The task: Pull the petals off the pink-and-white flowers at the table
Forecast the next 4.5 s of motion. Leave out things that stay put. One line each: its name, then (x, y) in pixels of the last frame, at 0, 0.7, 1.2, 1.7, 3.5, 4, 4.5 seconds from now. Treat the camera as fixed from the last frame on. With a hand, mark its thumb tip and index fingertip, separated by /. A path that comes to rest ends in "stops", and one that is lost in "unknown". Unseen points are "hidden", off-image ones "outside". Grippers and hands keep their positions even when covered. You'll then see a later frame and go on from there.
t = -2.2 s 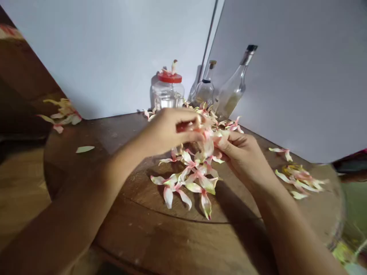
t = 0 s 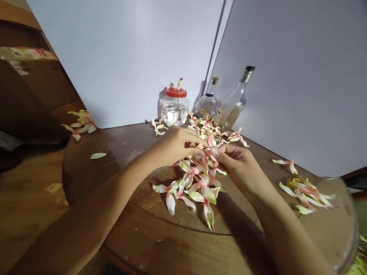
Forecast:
pink-and-white flower: (206, 154) (203, 153) (200, 142) (188, 127) hidden hidden hidden
left hand: (203, 152)/(206, 150) (201, 146)/(204, 150) (196, 135)/(189, 142) (182, 124)/(178, 131) (202, 141)/(211, 143) (202, 141)/(208, 146) (190, 118)/(189, 120)
right hand: (211, 151)/(214, 164) (211, 151)/(216, 161) (212, 150)/(218, 159) (212, 163)/(211, 160) unknown

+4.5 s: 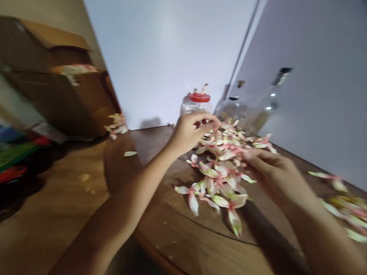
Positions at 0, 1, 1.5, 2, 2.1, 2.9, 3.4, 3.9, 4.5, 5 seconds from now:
pink-and-white flower: hidden hidden (239, 157) (246, 160) (245, 159) (251, 157) (223, 133) hidden hidden hidden
right hand: (245, 156)/(241, 159) (252, 159)/(243, 155) (249, 169)/(241, 157) (255, 164)/(245, 161) (254, 164)/(246, 161) (253, 163)/(253, 167) (267, 153)/(257, 154) (251, 157)/(244, 149) (256, 178)/(248, 168) (228, 213)/(232, 208)

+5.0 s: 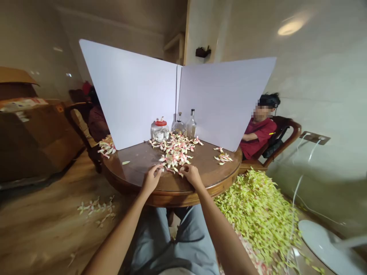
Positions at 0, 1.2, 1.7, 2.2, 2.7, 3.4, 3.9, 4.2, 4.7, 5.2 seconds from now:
pink-and-white flower: hidden (178, 165) (177, 167) (177, 170) (179, 168) (182, 174) (180, 178) (181, 176) stops
left hand: (163, 167)/(162, 164) (175, 169)/(175, 166) (178, 170)/(176, 169) (178, 172)/(176, 171) (178, 170)/(177, 167) (180, 173)/(179, 172) (180, 174)/(177, 177) (179, 172)/(179, 173) stops
right hand: (180, 166)/(182, 166) (181, 167)/(181, 166) (178, 170)/(179, 169) (178, 172)/(179, 172) (178, 170)/(179, 167) (184, 171)/(180, 164) (182, 176)/(183, 179) (182, 175)/(184, 178) (181, 174)/(181, 178) (181, 175)/(183, 180)

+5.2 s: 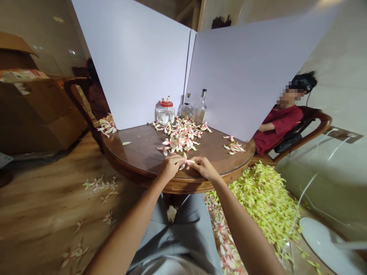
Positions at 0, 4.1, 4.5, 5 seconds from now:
smartphone in light case: hidden hidden (210, 222) (179, 244)
pink-and-white flower: (185, 162) (173, 156) stops

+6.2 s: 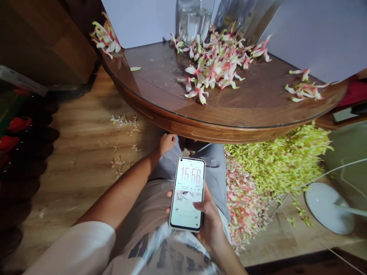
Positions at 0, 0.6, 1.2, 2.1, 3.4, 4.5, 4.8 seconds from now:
right hand: (195, 202)/(191, 171) (192, 207)/(191, 173) (213, 183)/(188, 171) (212, 182)/(192, 170) (191, 195)/(192, 171) (205, 181)/(188, 172) (206, 182)/(187, 173)

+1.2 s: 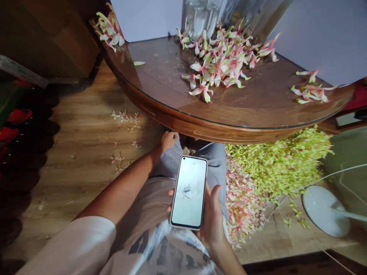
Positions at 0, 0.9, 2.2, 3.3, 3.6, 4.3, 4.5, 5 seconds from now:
right hand: (215, 183)/(189, 170) (214, 181)/(193, 169) (193, 194)/(194, 170) (207, 180)/(189, 171) (207, 181)/(188, 172) (205, 181)/(189, 174) (206, 181)/(189, 173) (202, 181)/(188, 173)

